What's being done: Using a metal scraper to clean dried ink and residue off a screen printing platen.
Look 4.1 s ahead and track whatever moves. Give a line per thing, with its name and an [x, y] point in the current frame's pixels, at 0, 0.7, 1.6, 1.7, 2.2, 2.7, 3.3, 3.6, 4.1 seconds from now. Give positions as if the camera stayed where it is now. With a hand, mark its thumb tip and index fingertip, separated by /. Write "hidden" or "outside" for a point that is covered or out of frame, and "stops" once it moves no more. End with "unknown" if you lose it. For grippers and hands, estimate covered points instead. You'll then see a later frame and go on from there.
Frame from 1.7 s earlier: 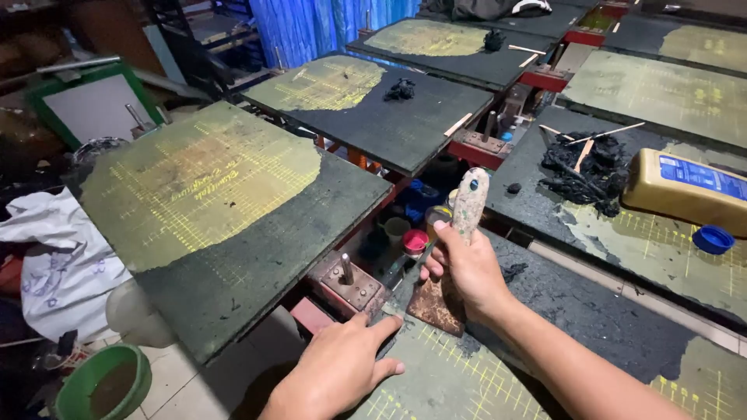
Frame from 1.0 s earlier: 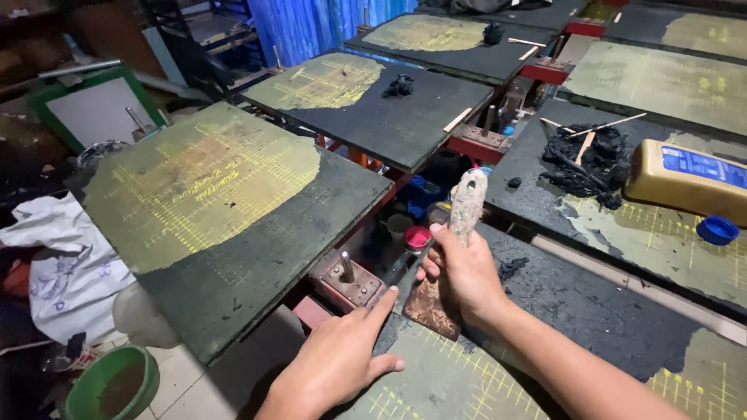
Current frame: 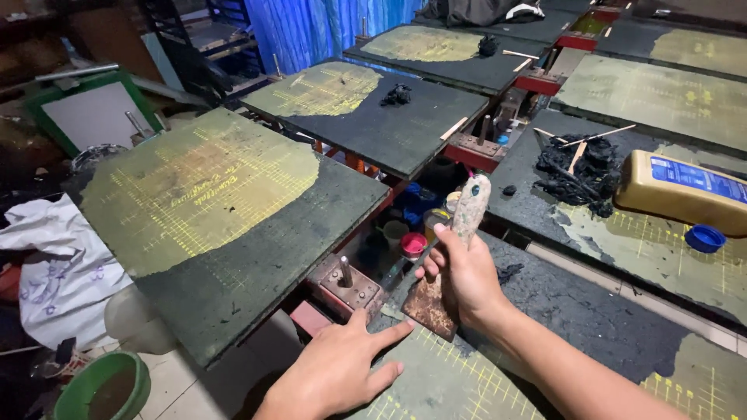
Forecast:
rusty metal scraper with paint-speckled handle: [451, 257] [440, 254] [481, 215] [484, 214] [484, 236] [527, 333] [490, 323] [479, 309] [473, 300]
left hand: [403, 364]/[413, 323] [402, 368]/[394, 309] [387, 343]/[382, 293] [381, 336]/[387, 298] [413, 377]/[409, 334] [418, 385]/[409, 327] [402, 370]/[392, 322] stops
right hand: [435, 225]/[440, 240] [432, 222]/[434, 233] [492, 186]/[473, 202] [489, 184]/[464, 185] [488, 254]/[465, 213] [580, 328]/[523, 331] [512, 334]/[490, 306] [496, 321]/[473, 296] [495, 301]/[504, 306]

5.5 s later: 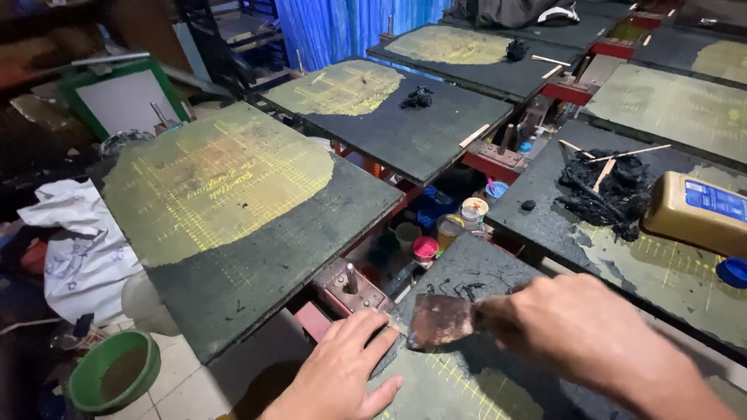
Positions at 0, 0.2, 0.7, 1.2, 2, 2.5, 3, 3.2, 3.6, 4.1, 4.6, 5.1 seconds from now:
rusty metal scraper with paint-speckled handle: [476, 317] [478, 321] [477, 332] [472, 340] [466, 340] [476, 320] [481, 321] [481, 325] [488, 357] [487, 367] [478, 370] [489, 336]
left hand: [401, 380]/[397, 331] [400, 378]/[399, 333] [399, 379]/[396, 334] [401, 378]/[397, 335] [404, 386]/[400, 345] [399, 379]/[395, 328] [403, 387]/[403, 337] [402, 383]/[398, 338] [392, 378]/[397, 340] [398, 382]/[416, 361] [412, 416]/[413, 356] [395, 383]/[384, 327]
right hand: [498, 329]/[517, 334] [504, 331]/[520, 339] [508, 345]/[521, 354] [503, 347]/[509, 354] [498, 352]/[508, 356] [491, 329]/[477, 312] [503, 341]/[485, 312] [513, 347]/[497, 326] [519, 363]/[493, 352] [516, 373]/[486, 359] [508, 383]/[475, 351] [507, 362]/[479, 315]

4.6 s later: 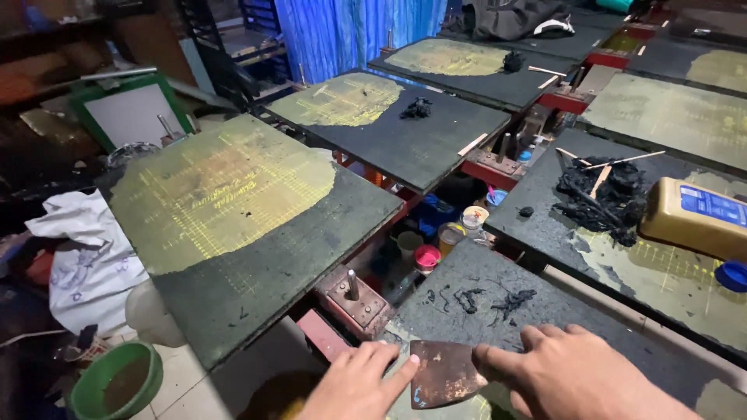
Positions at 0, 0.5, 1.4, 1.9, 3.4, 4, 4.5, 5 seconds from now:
rusty metal scraper with paint-speckled handle: [479, 372] [490, 339] [484, 362] [469, 357] [472, 407] [460, 389] [470, 327] [466, 281]
left hand: [414, 419]/[415, 360] [397, 386]/[386, 330] outside/[442, 385] outside/[434, 400] outside outside/[437, 406] [423, 393]/[453, 347] [410, 320]/[416, 315]
right hand: [508, 386]/[476, 353] [507, 364]/[480, 318] [504, 388]/[482, 346] [499, 391]/[462, 358] outside/[495, 394] outside/[487, 415] [456, 295]/[440, 332] [436, 272]/[444, 284]

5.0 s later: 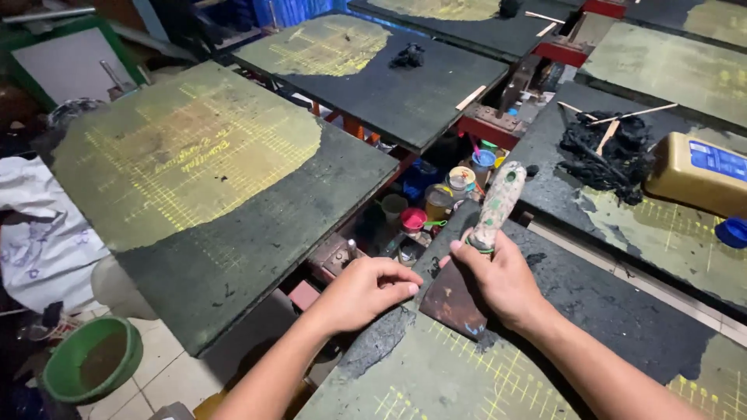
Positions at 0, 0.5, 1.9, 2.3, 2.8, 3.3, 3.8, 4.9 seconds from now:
rusty metal scraper with paint-speckled handle: [476, 250] [469, 253] [466, 257] [473, 255] [468, 259] stops
left hand: [415, 292]/[420, 287] [418, 299]/[421, 293] [413, 306]/[412, 306] [409, 284]/[419, 278] [418, 302]/[417, 304] [415, 305]/[411, 307] [416, 307]/[412, 311] [411, 306]/[405, 311]
right hand: [444, 240]/[452, 253] [436, 246]/[447, 260] [429, 256]/[440, 266] [445, 246]/[451, 256] [445, 252]/[456, 251] [443, 254]/[453, 252] [442, 256]/[450, 257] [432, 254]/[441, 266]

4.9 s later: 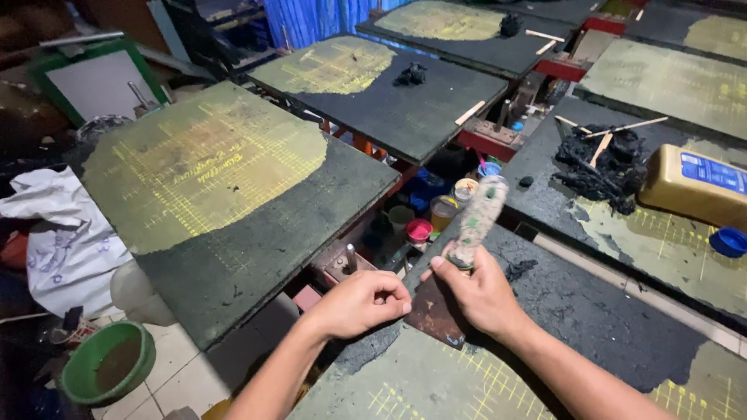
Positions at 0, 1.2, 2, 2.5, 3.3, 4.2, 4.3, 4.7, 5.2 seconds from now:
rusty metal scraper with paint-speckled handle: [459, 265] [464, 264] [454, 268] [449, 271] [470, 260] [469, 261] [469, 259] [465, 260] [479, 254]
left hand: [408, 308]/[402, 312] [403, 293]/[407, 298] [390, 380]/[399, 343] [391, 384]/[400, 345] [355, 347]/[374, 302] [372, 313]/[371, 315] [375, 326]/[368, 334] [381, 338]/[351, 339] [355, 300]/[349, 333]
right hand: [427, 258]/[435, 269] [443, 252]/[445, 255] [430, 265]/[434, 269] [424, 267]/[437, 274] [453, 248]/[456, 252] [451, 249]/[454, 253] [451, 248]/[454, 252] [442, 252]/[445, 252] [462, 237]/[464, 246]

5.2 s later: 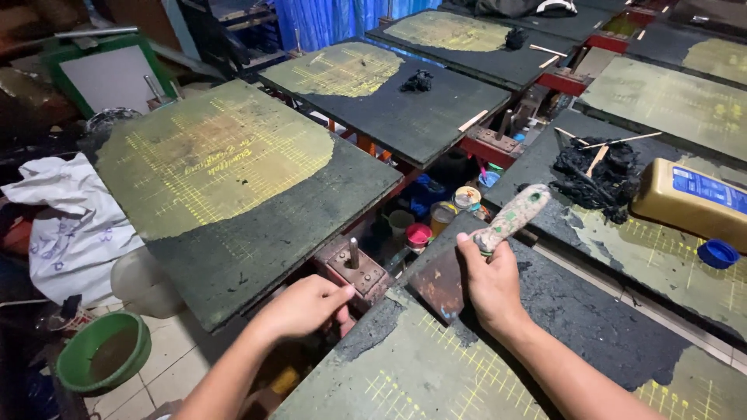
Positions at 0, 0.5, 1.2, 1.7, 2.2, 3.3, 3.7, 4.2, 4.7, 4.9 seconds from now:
rusty metal scraper with paint-speckled handle: [476, 251] [467, 259] [466, 259] [466, 258] [465, 260] [463, 257] [465, 256] [463, 256] [461, 256] [455, 260]
left hand: [356, 291]/[348, 322] [393, 320]/[401, 305] [394, 321]/[399, 305] [391, 318]/[397, 307] [394, 321]/[396, 307] [390, 321]/[400, 300] [393, 324]/[399, 310] [383, 320]/[392, 313] stops
right hand: [461, 235]/[462, 243] [450, 247]/[456, 253] [448, 249]/[454, 252] [450, 247]/[457, 253] [448, 251]/[452, 251] [446, 250]/[452, 251] [448, 249]/[454, 253] [443, 247]/[449, 257] [439, 251]/[444, 255] [438, 254]/[439, 249]

